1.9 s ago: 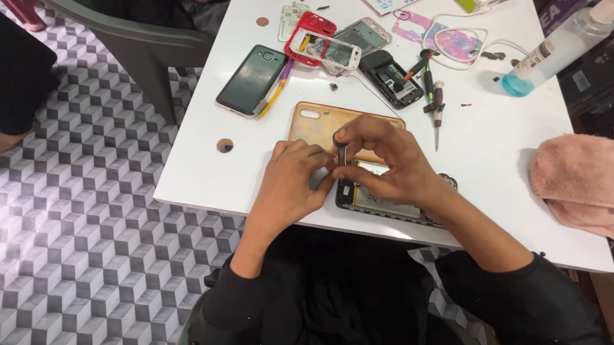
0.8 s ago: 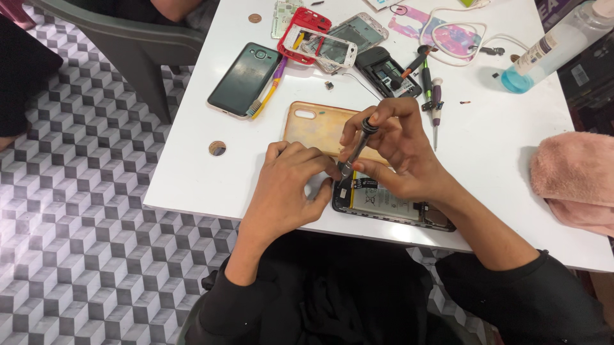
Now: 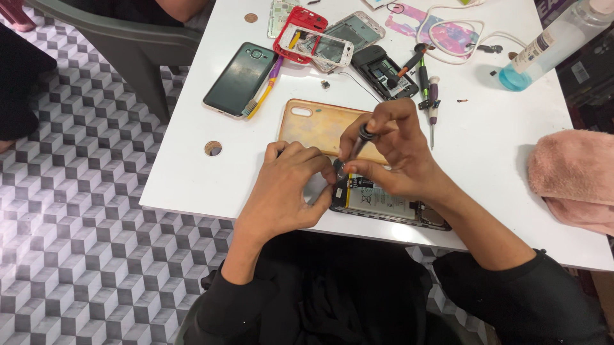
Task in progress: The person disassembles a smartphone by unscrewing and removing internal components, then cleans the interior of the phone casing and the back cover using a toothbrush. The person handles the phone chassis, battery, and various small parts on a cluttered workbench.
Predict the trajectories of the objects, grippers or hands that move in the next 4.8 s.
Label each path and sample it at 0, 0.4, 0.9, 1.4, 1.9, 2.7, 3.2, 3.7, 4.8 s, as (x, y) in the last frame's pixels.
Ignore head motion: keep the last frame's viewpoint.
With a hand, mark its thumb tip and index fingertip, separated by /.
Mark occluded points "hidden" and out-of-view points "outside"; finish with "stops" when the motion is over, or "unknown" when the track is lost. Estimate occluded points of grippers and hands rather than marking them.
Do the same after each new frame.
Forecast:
silver precision screwdriver with black cap: (354, 151) (355, 147) (352, 149) (352, 148) (349, 147) (350, 146) (353, 138) (357, 138) (363, 133)
left hand: (327, 191)/(328, 183) (312, 191)/(330, 163) (313, 192)/(331, 143) (312, 195)/(325, 166) (319, 200)/(323, 169) (318, 194)/(326, 163) (320, 185)/(325, 180) (320, 182)/(329, 174) (332, 188)/(330, 181)
right hand: (347, 168)/(372, 128) (353, 162)/(371, 123) (349, 164)/(365, 130) (350, 164)/(363, 129) (346, 164)/(358, 127) (347, 163)/(361, 125) (351, 156)/(364, 116) (353, 148)/(369, 106) (354, 139)/(382, 99)

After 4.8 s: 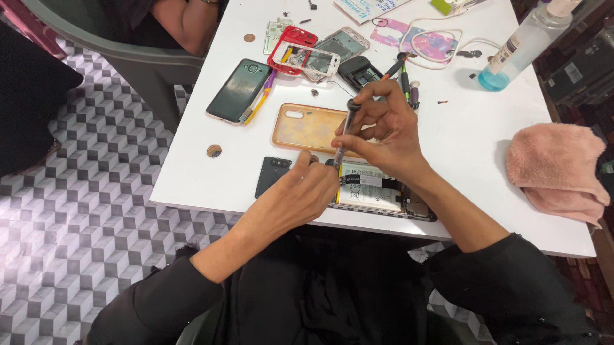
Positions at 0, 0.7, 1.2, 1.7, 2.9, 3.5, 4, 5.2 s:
silver precision screwdriver with black cap: (345, 132) (344, 132) (346, 127) (345, 126) (343, 151) (341, 151) (342, 160) (345, 170)
left hand: (320, 185)/(318, 178) (315, 186)/(320, 179) (312, 186)/(323, 177) (318, 183)/(322, 176) (308, 187)/(313, 177) (314, 196)/(324, 184) (316, 198)/(326, 185) (326, 205)/(327, 188)
right hand: (338, 138)/(361, 101) (336, 140)/(357, 102) (337, 135)/(358, 97) (337, 134)/(356, 95) (338, 163)/(350, 124) (334, 163)/(348, 124) (344, 168)/(349, 138) (358, 170)/(362, 150)

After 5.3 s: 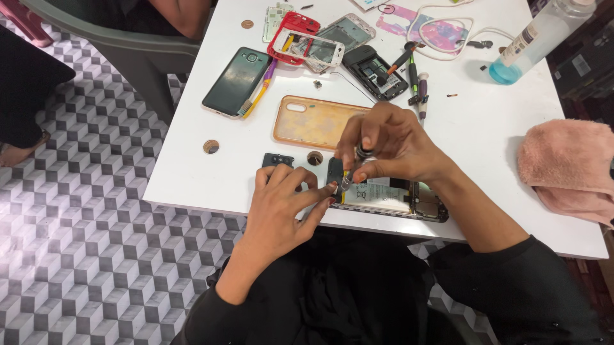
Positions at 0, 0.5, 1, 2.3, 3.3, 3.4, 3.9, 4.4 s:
silver precision screwdriver with black cap: (355, 168) (343, 158) (336, 160) (362, 164) (370, 159) (374, 157) (373, 160) (389, 154)
left hand: (328, 203)/(331, 191) (332, 208)/(325, 183) (331, 208)/(319, 189) (325, 196)/(326, 181) (327, 196)/(326, 173) stops
right hand: (359, 174)/(369, 147) (345, 176)/(349, 135) (345, 182)/(340, 135) (345, 182)/(378, 143) (357, 177)/(396, 132) (359, 178)/(401, 133) (358, 177)/(397, 136) (378, 162)/(431, 130)

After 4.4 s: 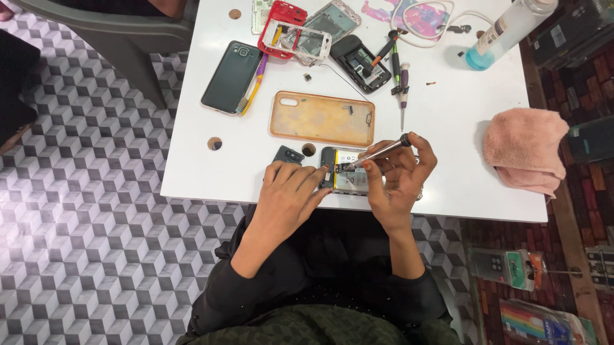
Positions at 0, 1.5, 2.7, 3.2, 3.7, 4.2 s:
silver precision screwdriver with black cap: (375, 154) (352, 114) (348, 115) (347, 113) stops
left hand: (327, 191)/(323, 168) (335, 174)/(327, 151) (336, 178)/(330, 153) (338, 179)/(331, 155) (336, 179)/(330, 155) (338, 176)/(326, 147)
right hand: (366, 160)/(410, 135) (347, 125)/(367, 86) (340, 128)/(354, 94) (349, 122)/(355, 87) (343, 124)/(354, 87) (350, 121)/(358, 84)

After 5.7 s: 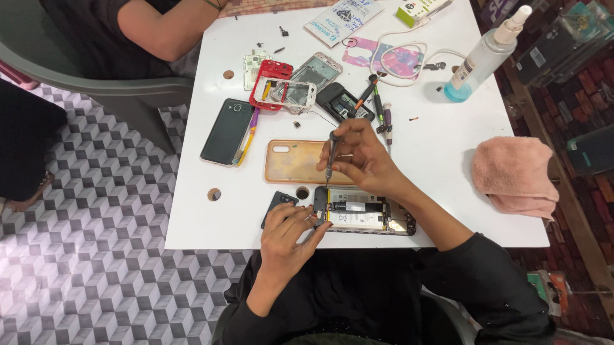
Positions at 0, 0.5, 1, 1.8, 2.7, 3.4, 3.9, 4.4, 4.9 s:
silver precision screwdriver with black cap: (330, 159) (337, 148) (335, 150) (355, 122) (349, 129) (349, 136) (349, 148) (346, 147) (353, 139)
narrow black phone speaker module: (320, 205) (330, 202) (331, 203) (316, 163) (308, 161) (305, 159) (316, 159) (315, 162) (312, 154)
left hand: (327, 222)/(314, 221) (324, 219)/(315, 223) (325, 220)/(318, 225) (304, 164)/(294, 168) (295, 163)/(287, 151) (293, 164)/(290, 160) (302, 173)/(297, 172) (305, 175)/(297, 176) (297, 171)/(293, 169)
right hand: (335, 167)/(338, 135) (336, 160)/(345, 122) (336, 159)/(341, 122) (353, 131)/(374, 93) (346, 135)/(365, 102) (344, 136)/(357, 103) (332, 153)/(324, 142) (331, 157)/(329, 154) (338, 147)/(336, 144)

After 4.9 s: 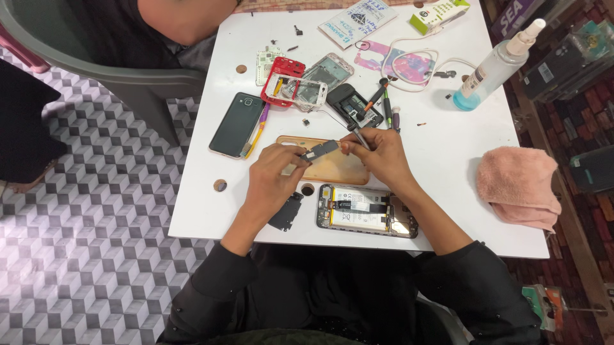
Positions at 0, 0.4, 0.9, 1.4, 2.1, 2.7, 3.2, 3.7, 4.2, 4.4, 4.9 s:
silver precision screwdriver with black cap: (362, 138) (355, 146) (349, 151) (357, 143) (355, 144) (387, 125) (378, 124) (392, 156) (395, 256) (356, 259) (350, 247)
narrow black phone speaker module: (320, 150) (310, 157) (315, 161) (274, 140) (263, 146) (261, 158) stops
left hand: (304, 166)/(301, 164) (299, 156)/(296, 148) (299, 160)/(303, 147) (261, 141)/(263, 134) (259, 155)/(264, 156) (307, 189)/(313, 178) (319, 194)/(318, 184) (321, 199)/(321, 190) (320, 198)/(318, 185) (321, 197)/(316, 184) (312, 200)/(318, 187)
right hand: (346, 146)/(344, 143) (342, 153)/(340, 147) (339, 158)/(332, 148) (345, 146)/(342, 139) (347, 146)/(345, 139) (378, 119)/(390, 125) (376, 124)/(379, 124) (381, 132)/(386, 135) (382, 252)/(378, 242) (339, 258)/(346, 241) (334, 244)/(339, 226)

